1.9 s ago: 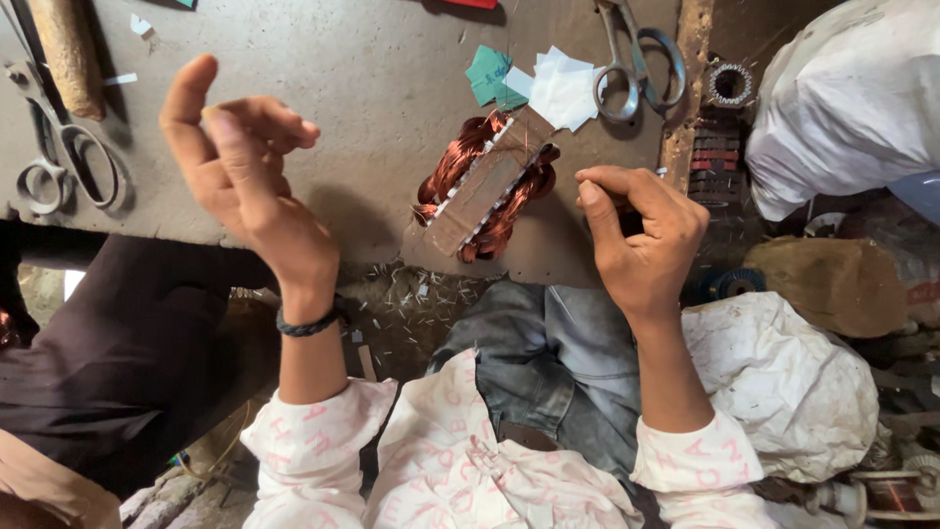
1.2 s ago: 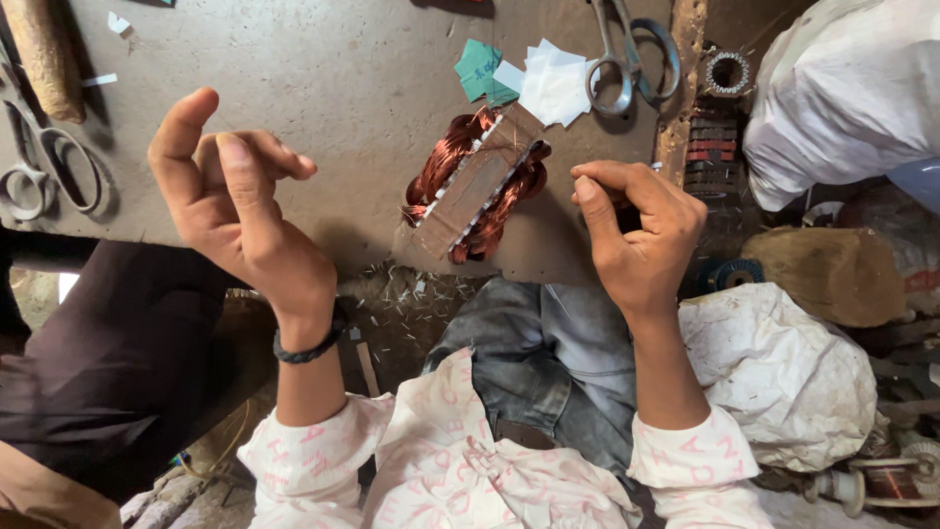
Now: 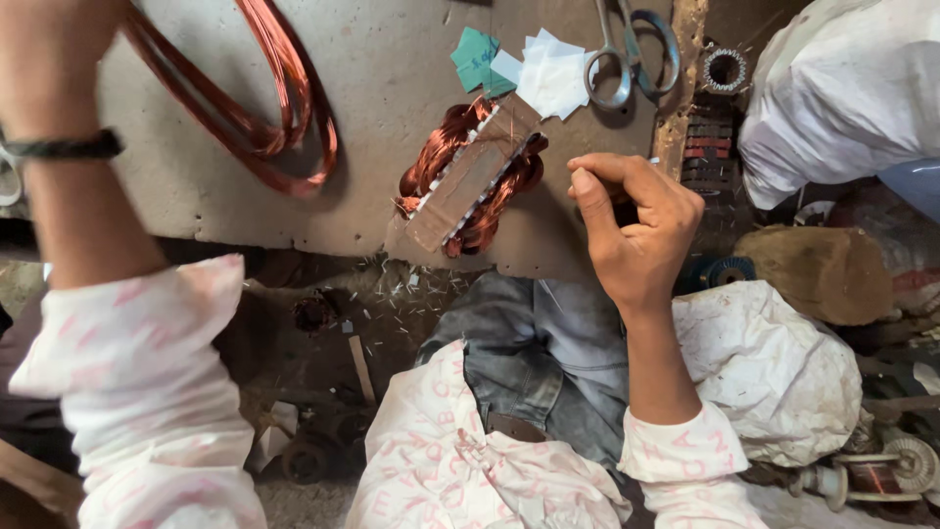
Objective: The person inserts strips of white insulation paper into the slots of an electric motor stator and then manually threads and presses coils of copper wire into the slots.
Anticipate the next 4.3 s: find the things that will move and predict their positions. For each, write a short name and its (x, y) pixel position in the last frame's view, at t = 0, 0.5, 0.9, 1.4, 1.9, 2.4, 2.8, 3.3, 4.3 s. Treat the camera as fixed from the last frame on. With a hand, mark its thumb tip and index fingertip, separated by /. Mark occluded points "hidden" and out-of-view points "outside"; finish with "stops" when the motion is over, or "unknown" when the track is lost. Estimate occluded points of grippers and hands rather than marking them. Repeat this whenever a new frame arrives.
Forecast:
motor stator with copper windings: (473, 173) (473, 173) (473, 173) (473, 173) (480, 167) (454, 188) (453, 205) (450, 204) (447, 194)
copper wire coil: (242, 203) (149, 280) (330, 364) (597, 351) (711, 312) (633, 209) (580, 190) (547, 191) (553, 179)
right hand: (582, 169)/(580, 166) (598, 262)/(591, 244) (588, 425)/(548, 390) (579, 336)/(635, 287) (672, 322)/(735, 250) (538, 213)/(565, 160) (505, 248)/(526, 226) (510, 212)/(513, 198) (508, 197)/(505, 183)

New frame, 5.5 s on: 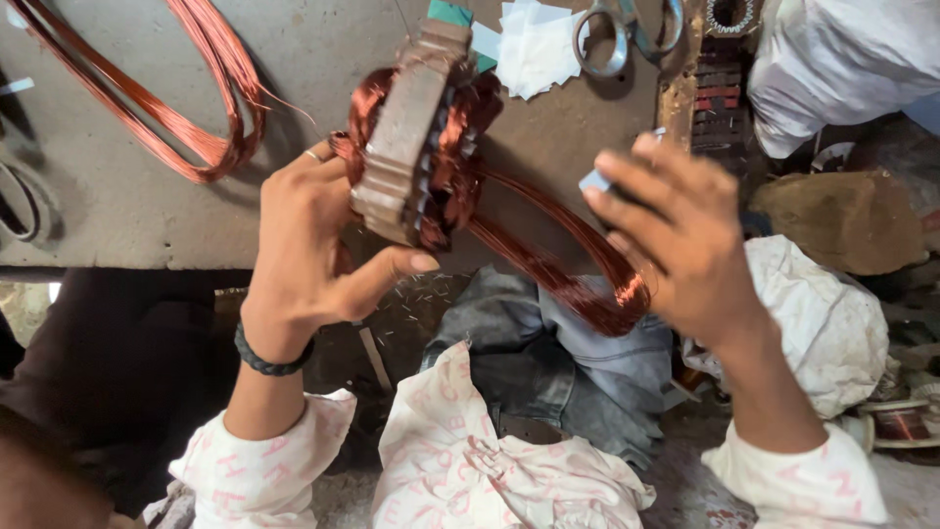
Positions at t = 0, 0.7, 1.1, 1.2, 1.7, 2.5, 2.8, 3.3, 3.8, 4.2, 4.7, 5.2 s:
motor stator with copper windings: (414, 140) (412, 134) (421, 136) (417, 134) (417, 138) (415, 160) (419, 174) (422, 146) (401, 183) (400, 183) (408, 191) (408, 190)
copper wire coil: (536, 242) (543, 210) (545, 191) (556, 160) (552, 125) (552, 144) (534, 193) (527, 139) (468, 255) (463, 256) (462, 266) (471, 274)
white insulation paper strip: (595, 182) (591, 275) (505, 236) (484, 199) hidden hidden hidden hidden hidden hidden hidden hidden
left hand: (434, 269)/(411, 207) (438, 260)/(405, 209) (446, 258)/(415, 204) (450, 259)/(413, 199) (449, 256)/(411, 186) (438, 276)/(376, 134) (425, 253)/(347, 142) (436, 242)/(289, 115) (316, 171)/(317, 147) (306, 219)/(309, 196) (353, 235)/(381, 201) (366, 239)/(382, 201)
right hand: (594, 233)/(589, 191) (627, 286)/(612, 266) (530, 244)/(527, 231) (515, 201)/(511, 189) (489, 175)/(487, 155) (479, 161)/(494, 162) (501, 218)/(502, 197) (537, 171)/(560, 123) (512, 199)/(495, 189) (464, 221)/(460, 211) (462, 234)/(454, 216) (473, 224)/(462, 205)

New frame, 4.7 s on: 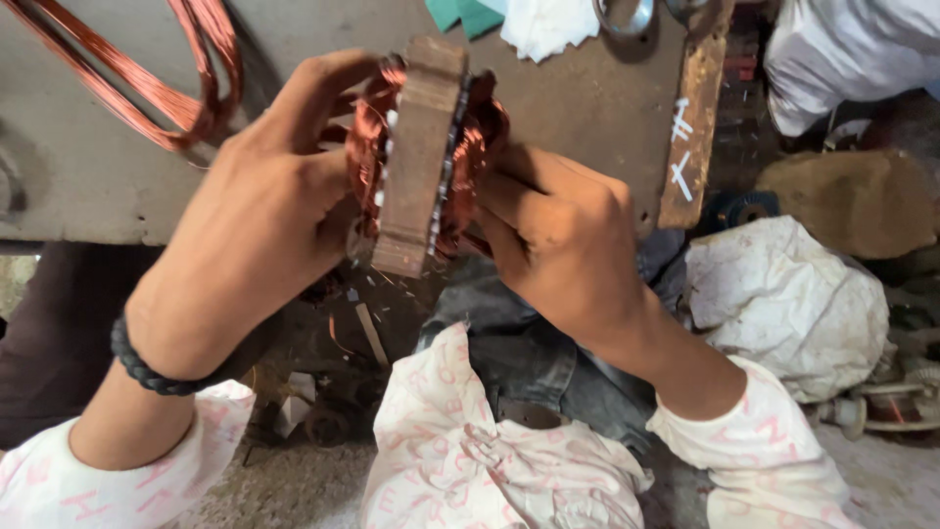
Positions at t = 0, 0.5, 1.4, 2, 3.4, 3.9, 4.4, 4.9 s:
motor stator with copper windings: (421, 154) (422, 153) (415, 150) (380, 173) (404, 178) (416, 179) (417, 180) (426, 178)
copper wire coil: (477, 238) (485, 248) (537, 247) (529, 262) (472, 278) (468, 270) (466, 274) (500, 287)
white insulation paper strip: hidden hidden (575, 81) (598, 242) hidden hidden hidden hidden
left hand: (360, 201)/(392, 164) (374, 206)/(393, 164) (356, 254)/(359, 216) (389, 217)/(399, 189) (431, 249)/(425, 198) (437, 255)/(433, 192) (439, 248)/(438, 213) (431, 245)/(398, 145)
right hand: (478, 203)/(471, 183) (490, 194)/(480, 171) (570, 145)/(579, 93) (612, 262)/(620, 241) (498, 212)/(488, 190) (478, 208)/(476, 186) (480, 214)/(472, 196) (485, 169)/(523, 169)

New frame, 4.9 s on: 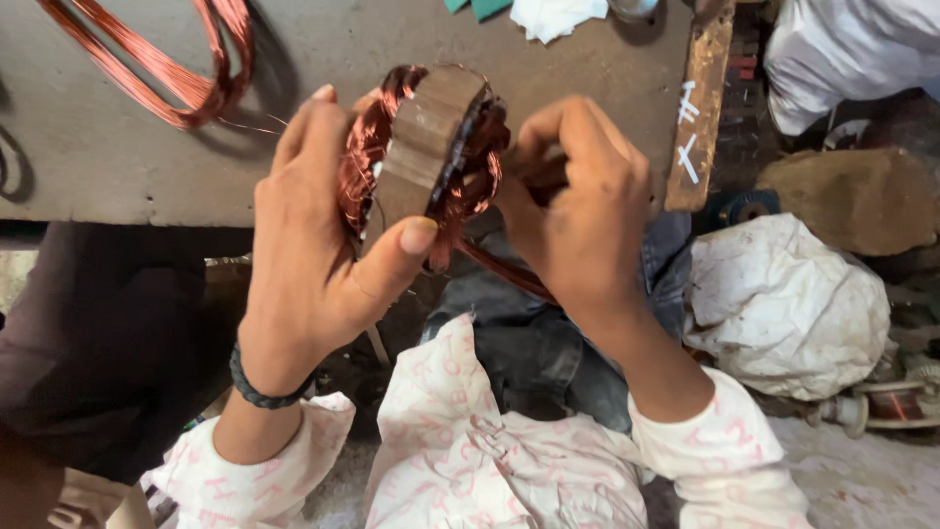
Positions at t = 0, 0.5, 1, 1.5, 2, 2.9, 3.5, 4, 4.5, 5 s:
motor stator with copper windings: (423, 154) (430, 117) (359, 115) (391, 127) (435, 124) (435, 124) (442, 143) (438, 152) stops
copper wire coil: (499, 264) (472, 248) (487, 236) (562, 167) (523, 167) (538, 157) (572, 129) (555, 159) (563, 111) (578, 147)
left hand: (429, 218)/(394, 121) (474, 120)/outside (351, 100)/outside (362, 184)/(231, 60) (561, 265)/(565, 236) (427, 297)/(299, 195) (368, 153)/(396, 148) (413, 187)/(409, 188) (361, 181)/(371, 181) (405, 139)/(395, 117)
right hand: (483, 150)/(521, 149) (479, 214)/(460, 188) (633, 250)/(573, 250) (722, 280)/(670, 257) (613, 253)/(650, 243) (526, 197)/(496, 72) (555, 113)/(466, 92) (546, 225)/(546, 237) (556, 175)/(572, 165) (539, 154)/(528, 138)

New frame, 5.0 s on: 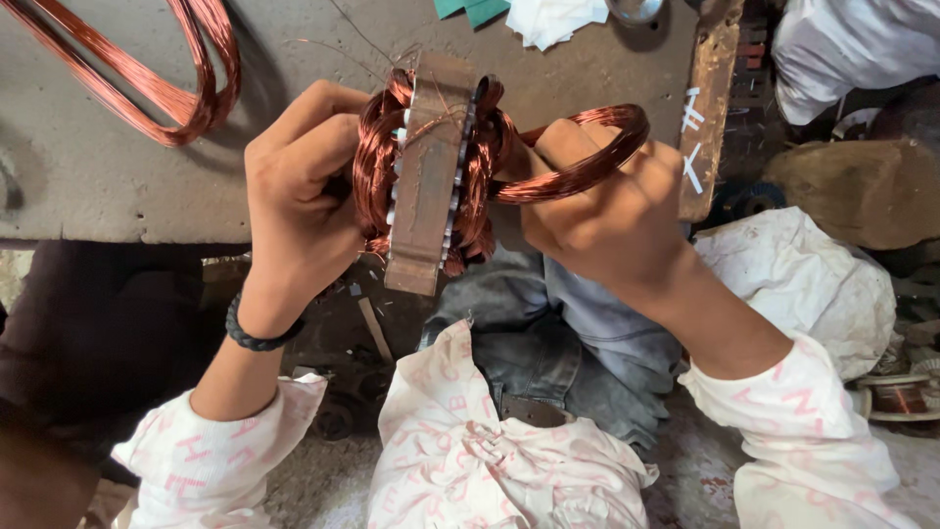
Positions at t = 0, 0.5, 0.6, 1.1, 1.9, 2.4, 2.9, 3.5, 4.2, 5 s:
motor stator with copper windings: (429, 170) (425, 172) (418, 172) (419, 174) (422, 165) (414, 172) (423, 173) (424, 168) (435, 166) (419, 152)
copper wire coil: (573, 165) (565, 150) (551, 145) (561, 155) (558, 144) (550, 145) (556, 147) (559, 142) (564, 146) (558, 103)
white insulation paper strip: hidden hidden hidden hidden hidden hidden (597, 234) (592, 263) hidden hidden
left hand: (401, 157)/(390, 136) (377, 181)/(382, 160) (362, 185)/(372, 163) (385, 192)/(389, 164) (398, 195)/(395, 134) (400, 216)/(398, 155) (397, 200)/(398, 139) (403, 200)/(402, 141) (386, 192)/(389, 157) (369, 193)/(387, 155)
right hand: (535, 170)/(523, 155) (500, 196)/(540, 213) (493, 198)/(516, 199) (504, 201)/(517, 217) (492, 195)/(496, 188) (596, 94)/(589, 48) (617, 262)/(599, 230) (610, 247)/(597, 235) (496, 203)/(535, 223) (410, 274)/(417, 220)

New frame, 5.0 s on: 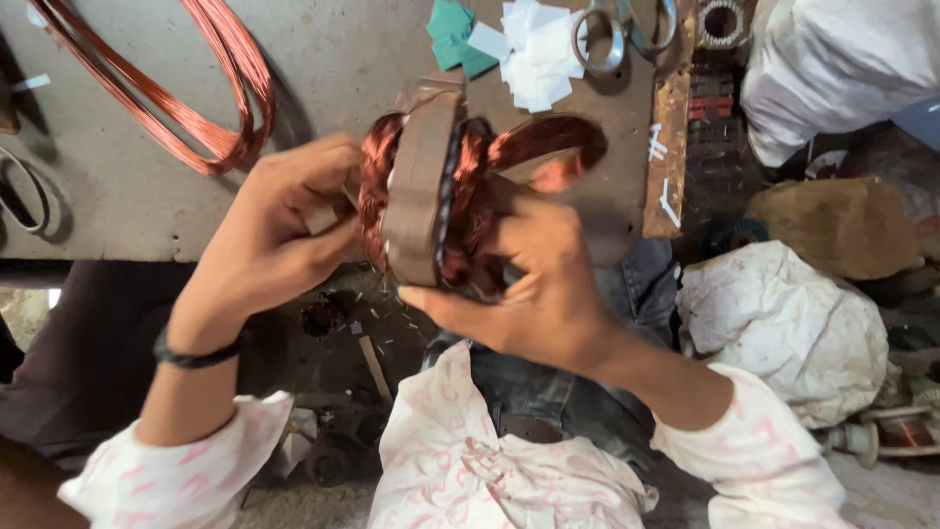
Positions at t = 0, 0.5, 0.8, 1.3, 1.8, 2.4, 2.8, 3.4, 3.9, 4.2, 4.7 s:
motor stator with copper windings: (426, 188) (401, 178) (415, 192) (419, 181) (419, 184) (420, 180) (420, 185) (435, 180) (435, 182) (437, 178) (438, 173)
copper wire coil: (543, 147) (507, 138) (507, 194) (470, 285) (466, 287) (464, 290) (468, 291) (472, 306) (472, 302) (480, 306) (482, 303)
left hand: (381, 225)/(397, 192) (358, 192)/(384, 180) (380, 193)/(389, 216) (349, 206)/(345, 193) (356, 194)/(365, 164) (357, 195)/(366, 159) (366, 203)/(360, 184) (372, 191)/(376, 167) (373, 188)/(364, 169) (377, 190)/(360, 179) (374, 185)/(367, 170)
right hand: (417, 295)/(424, 247) (418, 231)/(409, 222) (511, 186)/(527, 157) (472, 219)/(485, 209) (471, 215)/(477, 199) (471, 222)/(470, 208) (476, 226)/(474, 211) (477, 221)/(478, 213) (473, 247)/(468, 233) (478, 237)/(481, 221) (484, 221)/(491, 206)

